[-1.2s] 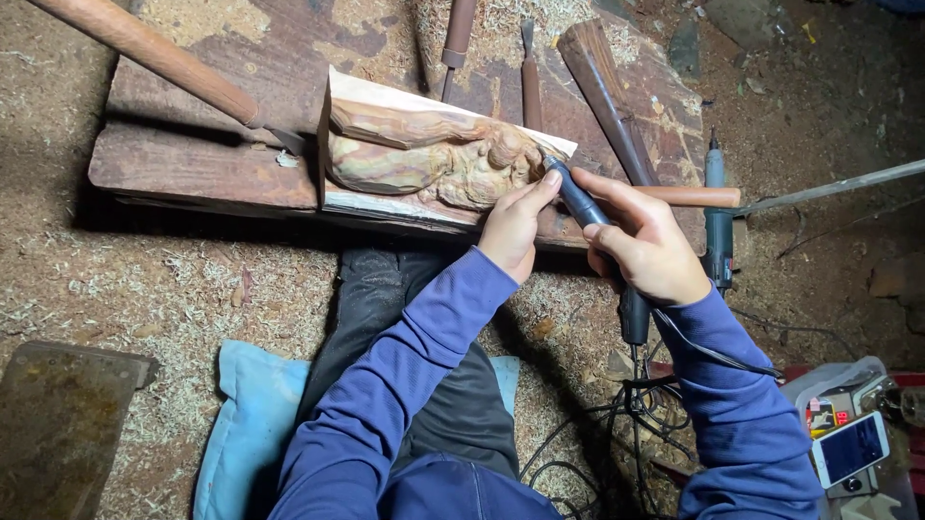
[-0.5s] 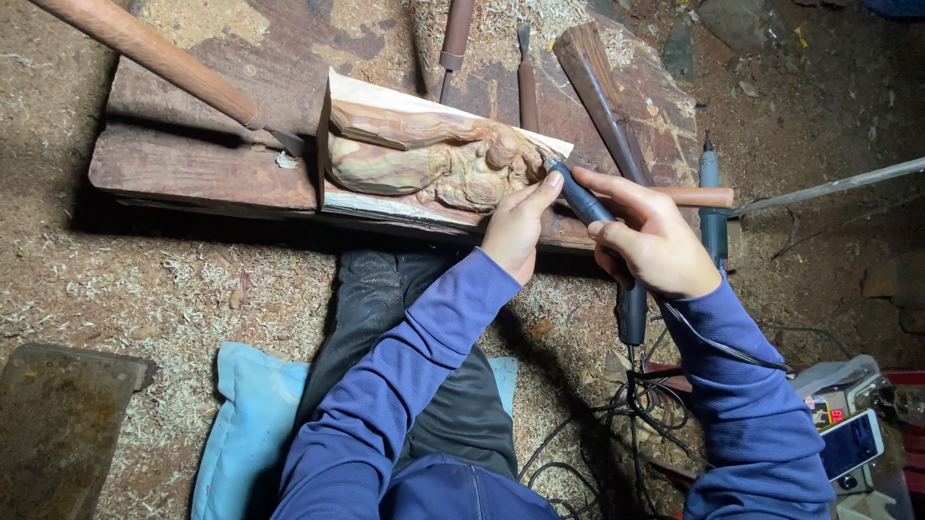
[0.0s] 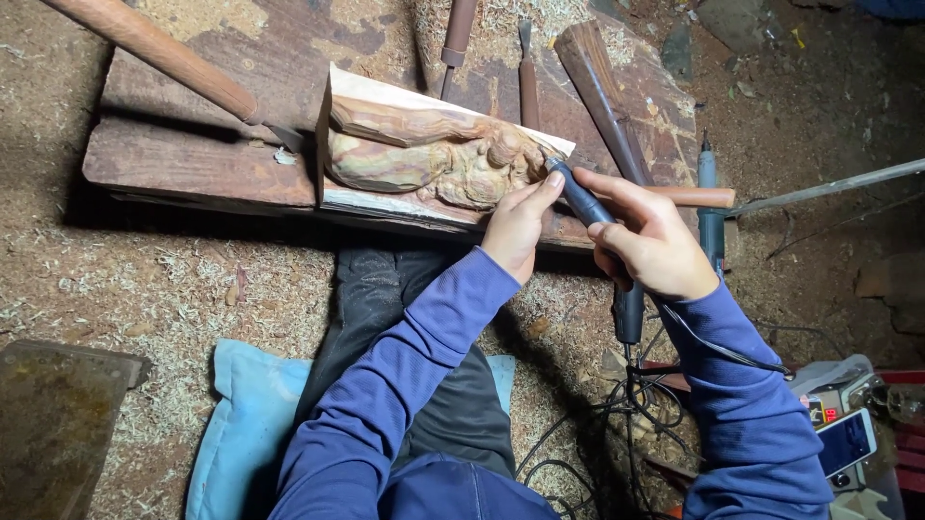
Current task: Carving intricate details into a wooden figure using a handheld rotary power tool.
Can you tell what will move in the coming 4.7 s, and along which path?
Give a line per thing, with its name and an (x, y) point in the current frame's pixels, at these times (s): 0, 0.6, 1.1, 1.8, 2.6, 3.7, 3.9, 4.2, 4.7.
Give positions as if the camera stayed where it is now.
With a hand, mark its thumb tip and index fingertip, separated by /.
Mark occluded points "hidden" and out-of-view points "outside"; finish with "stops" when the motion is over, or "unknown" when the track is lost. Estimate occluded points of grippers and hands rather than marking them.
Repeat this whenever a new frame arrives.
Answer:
black handheld rotary carving tool: (590, 215) (591, 214) (590, 214) (594, 214) (635, 315) hidden hidden hidden (582, 348)
white cigarette: hidden hidden hidden hidden outside outside outside outside (122, 412)
left hand: (569, 171)/(573, 169) (570, 174)/(574, 172) (567, 174)/(573, 170) (574, 173)/(577, 172) (403, 317)/(404, 309) (240, 462)/(236, 457) outside outside (129, 423)/(124, 420)
right hand: (598, 231)/(579, 175) (599, 232)/(579, 175) (595, 231)/(577, 173) (603, 231)/(584, 174) (634, 356)/(653, 291) (591, 361)/(576, 367) (569, 353)/(562, 365) (580, 374)/(581, 389) (583, 382)/(568, 345)

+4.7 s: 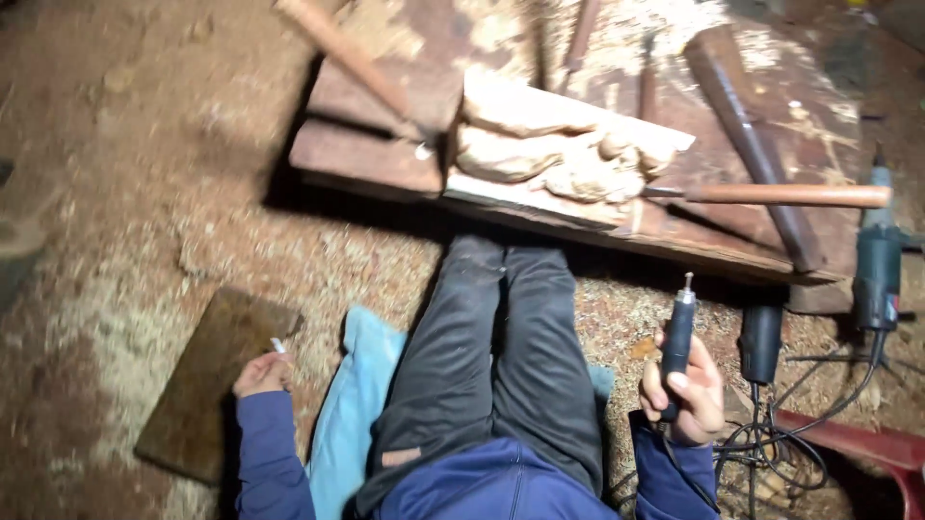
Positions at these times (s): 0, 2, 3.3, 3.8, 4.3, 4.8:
black handheld rotary carving tool: (676, 344) (686, 276) (660, 234) stops
left hand: (280, 356)/(277, 353) (602, 305)/(606, 315) (654, 206)/(668, 208) (656, 204)/(670, 203) (652, 208)/(665, 209) (647, 206)/(660, 210)
right hand: (674, 377)/(660, 340) (672, 300)/(711, 260) (650, 247)/(674, 206) unknown

